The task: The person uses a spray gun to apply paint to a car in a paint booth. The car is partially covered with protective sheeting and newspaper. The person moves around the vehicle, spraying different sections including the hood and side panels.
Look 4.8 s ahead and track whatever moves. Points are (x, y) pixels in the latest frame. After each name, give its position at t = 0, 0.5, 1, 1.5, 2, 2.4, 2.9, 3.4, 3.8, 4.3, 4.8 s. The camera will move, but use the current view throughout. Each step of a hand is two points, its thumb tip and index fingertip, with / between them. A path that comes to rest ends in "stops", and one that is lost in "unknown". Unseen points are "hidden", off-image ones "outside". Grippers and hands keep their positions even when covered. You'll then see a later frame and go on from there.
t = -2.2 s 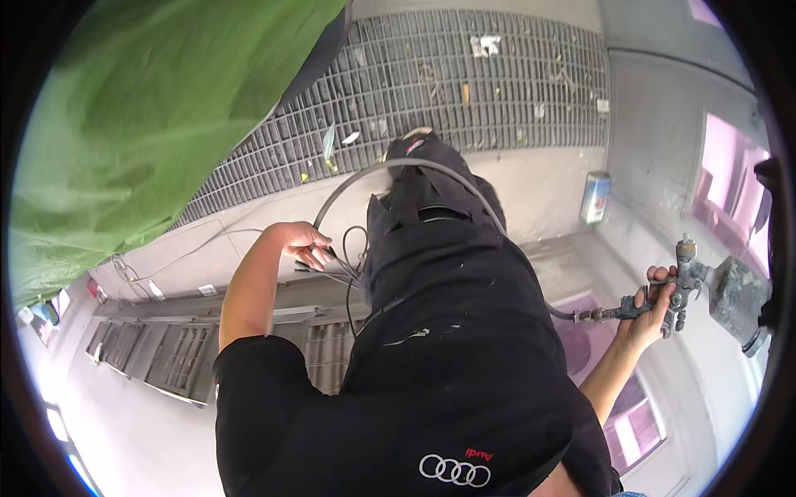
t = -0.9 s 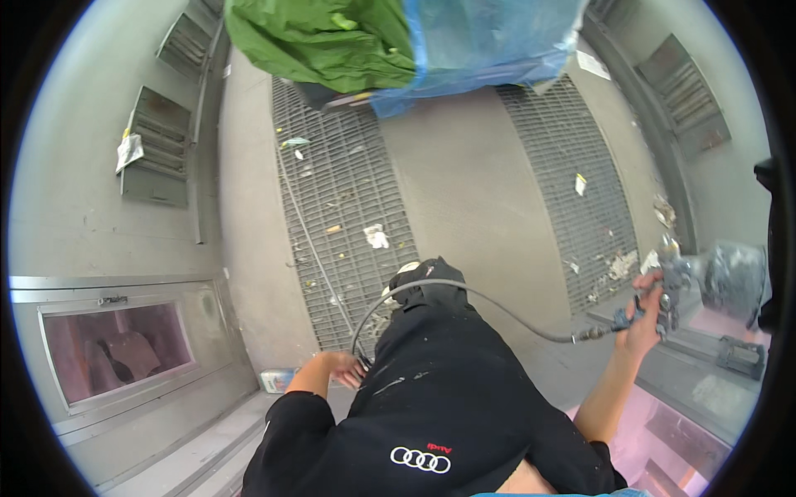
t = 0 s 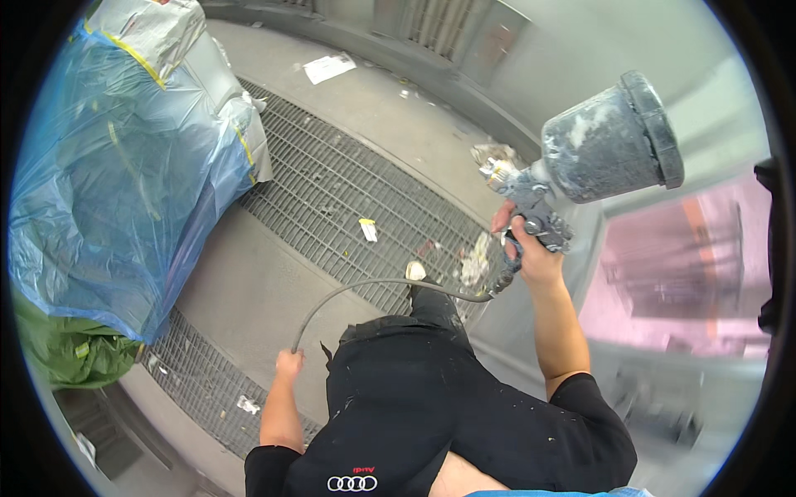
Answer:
paint spray gun with grey cup: (560, 171) (407, 7) (328, 50) (277, 79) (257, 101) (271, 86) (276, 87) (275, 75) (265, 86) (276, 71) (282, 56)
grey air hose: (373, 281) (337, 168) (294, 148) (282, 165) (280, 179) (280, 170) (288, 167) (295, 164) (302, 165) (307, 152) (310, 135)
left hand: (302, 350)/(301, 358) (315, 306)/(315, 320) (280, 246)/(280, 260) (284, 256)/(293, 266) (290, 262)/(299, 274) (280, 261)/(289, 271) (286, 244)/(296, 255) (299, 253)/(308, 261) (307, 257)/(315, 265) (313, 239)/(321, 246) (322, 224)/(327, 230)
right hand: (512, 214)/(505, 204) (391, 39)/(384, 42) (321, 70)/(318, 74) (277, 103)/(275, 102) (260, 119)/(257, 118) (269, 103)/(268, 103) (274, 104)/(274, 106) (274, 90)/(274, 91) (267, 95)/(267, 97) (277, 83)/(276, 85) (281, 65)/(283, 67)

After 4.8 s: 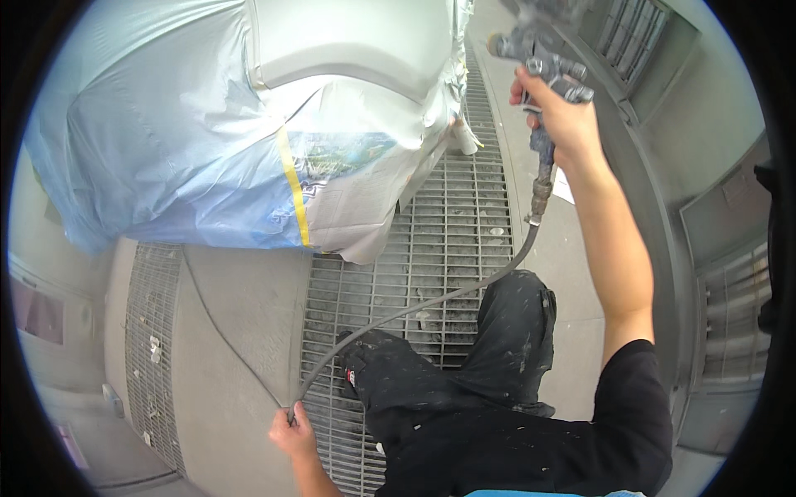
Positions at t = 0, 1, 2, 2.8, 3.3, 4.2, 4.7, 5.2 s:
paint spray gun with grey cup: (537, 52) (534, 13) outside hidden hidden outside outside outside
grey air hose: (410, 309) (429, 276) (397, 279) (383, 287) (399, 296) (554, 83) (551, 111) (546, 127)
left hand: (295, 404)/(292, 417) (309, 387)/(306, 400) (316, 383)/(312, 397) (304, 379)/(300, 391) (301, 382)/(299, 391) (424, 309)/(423, 334) (430, 330)/(428, 352) (440, 318)/(435, 337)
right hand: (517, 72)/(519, 83) (523, 32)/(528, 41) outside unknown

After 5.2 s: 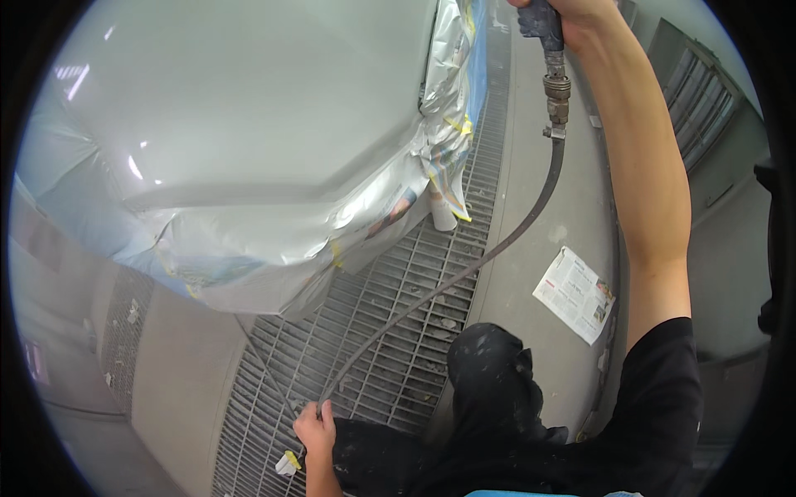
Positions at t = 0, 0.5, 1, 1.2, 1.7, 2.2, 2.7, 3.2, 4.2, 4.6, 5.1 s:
paint spray gun with grey cup: (540, 22) (532, 3) (523, 71) (331, 124) (534, 52) (511, 109) (475, 151) (494, 121) (487, 145) (517, 202) (500, 258)
grey air hose: (448, 285) (469, 230) (443, 293) (401, 319) (459, 280) (436, 315) (423, 321) (422, 302) (406, 311) (400, 330) (415, 372)
left hand: (327, 402)/(319, 415) (347, 379)/(339, 394) (339, 401)/(330, 412) (336, 402)/(327, 415) (339, 397)/(331, 412) (338, 404)/(329, 411) (340, 411)/(332, 417) (342, 418)/(336, 427) (341, 415)/(334, 418) (344, 420)/(330, 422) (350, 400)/(344, 399)
right hand: outside outside (462, 39)/(467, 45) (351, 174)/(358, 171) (514, 48)/(514, 54) (480, 106)/(477, 112) (462, 169)/(459, 170) (475, 141)/(474, 144) (464, 173)/(464, 171) (483, 232)/(486, 216) (474, 292)/(470, 274)

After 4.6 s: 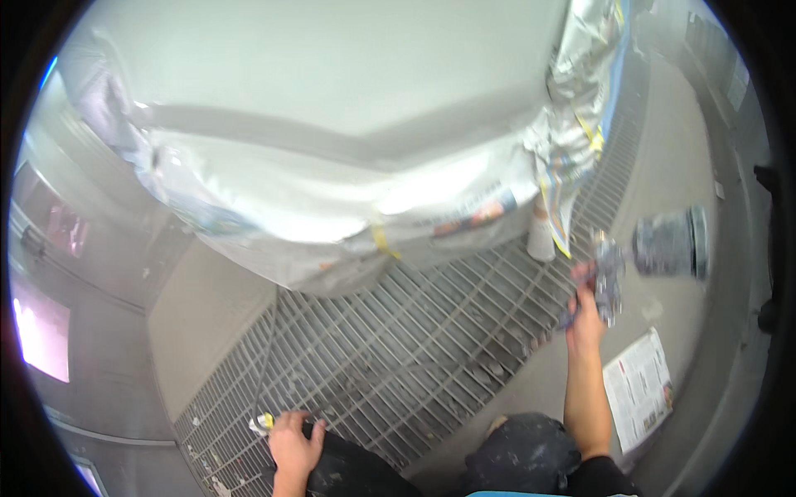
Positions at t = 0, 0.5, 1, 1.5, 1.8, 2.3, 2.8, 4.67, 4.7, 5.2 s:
paint spray gun with grey cup: (634, 258) (587, 321) (565, 331) (558, 323) (569, 319) (606, 309) (618, 341) (543, 340) (539, 344) (508, 353)
grey air hose: (429, 365) (423, 417) (426, 413) (447, 407) (468, 407) (519, 390) (474, 429) (428, 421) (426, 425) (341, 341)
left hand: (322, 425)/(307, 419) (337, 411)/(331, 407) (447, 429)/(447, 423) (463, 421)/(461, 415) (470, 414)/(469, 408) (482, 392)/(485, 386) (493, 422)/(500, 417) (491, 408)/(492, 401) (491, 409)/(493, 402) (505, 428)/(505, 422)
right hand: (581, 282)/(592, 261) (539, 351)/(544, 326) (525, 352)/(527, 336) (521, 342)/(518, 331) (529, 347)/(525, 337) (548, 336)/(549, 321) (552, 380)/(547, 361) (509, 366)/(504, 363) (506, 369)/(500, 366) (485, 377)/(478, 379)

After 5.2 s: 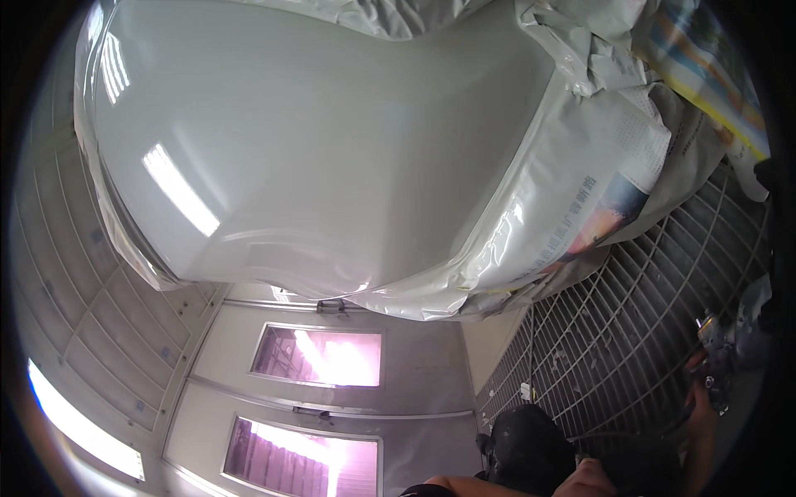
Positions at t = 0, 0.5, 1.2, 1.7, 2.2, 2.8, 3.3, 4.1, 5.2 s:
paint spray gun with grey cup: (731, 348) (739, 336) (430, 435) (270, 363) (252, 375) (251, 367) (251, 358) (260, 339) (273, 327)
grey air hose: (532, 354) (524, 347) (494, 476) (303, 465) (277, 460) (272, 455) (274, 444) (285, 426) (306, 410)
left hand: (633, 481)/(638, 474) (625, 485)/(630, 479) outside outside (302, 465)/(309, 463) (295, 456)/(301, 454) (299, 444)/(305, 442) (316, 421)/(323, 419) (330, 407)/(336, 404)
right hand: (695, 384)/(689, 384) (705, 367)/(702, 359) (449, 468)/(448, 437) (282, 381)/(281, 385) (264, 392)/(263, 394) (262, 385)/(261, 387) (263, 379)/(262, 383) (269, 361)/(271, 365) (284, 346)/(285, 351)

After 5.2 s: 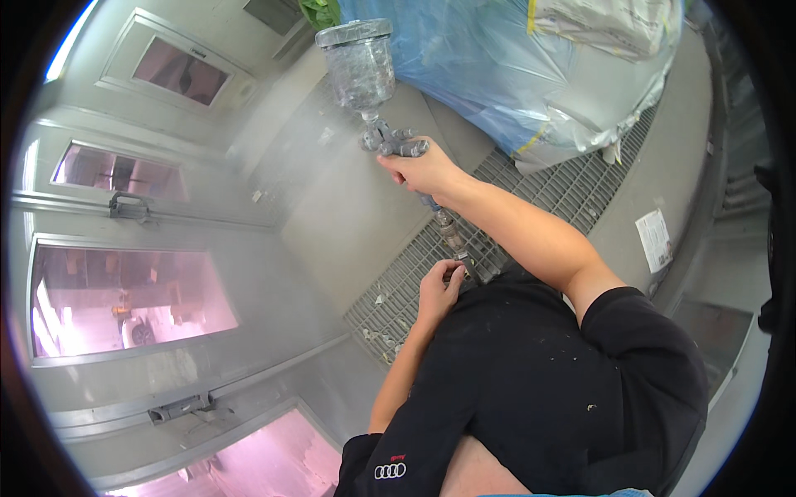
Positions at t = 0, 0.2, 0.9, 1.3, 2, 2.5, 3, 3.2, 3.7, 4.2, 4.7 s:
paint spray gun with grey cup: (371, 109) (355, 156) (418, 377) (513, 495) outside (528, 492) (509, 479) (503, 469) (486, 442) stops
grey air hose: (475, 276) (460, 306) (465, 414) (472, 369) (444, 444) (521, 383) (528, 390) (514, 380) (474, 300) (481, 285) (481, 285)
left hand: (461, 269)/(458, 266) (452, 295)/(451, 291) (454, 386)/(470, 372) (468, 436)/(483, 422) (449, 444)/(451, 434) (485, 422)/(487, 411) (489, 418)/(491, 410) (490, 410)/(501, 407) (451, 366)/(458, 362) (427, 362)/(429, 356) (381, 335)/(384, 331)
right hand: (379, 159)/(389, 169) (373, 185)/(382, 197) (410, 338)/(418, 347) (478, 441)/(483, 425) (495, 460)/(498, 455) (496, 444)/(499, 439) (483, 441)/(484, 440) (482, 434)/(481, 433) (473, 429)/(473, 427) (435, 417)/(437, 417) (461, 393)/(457, 395)

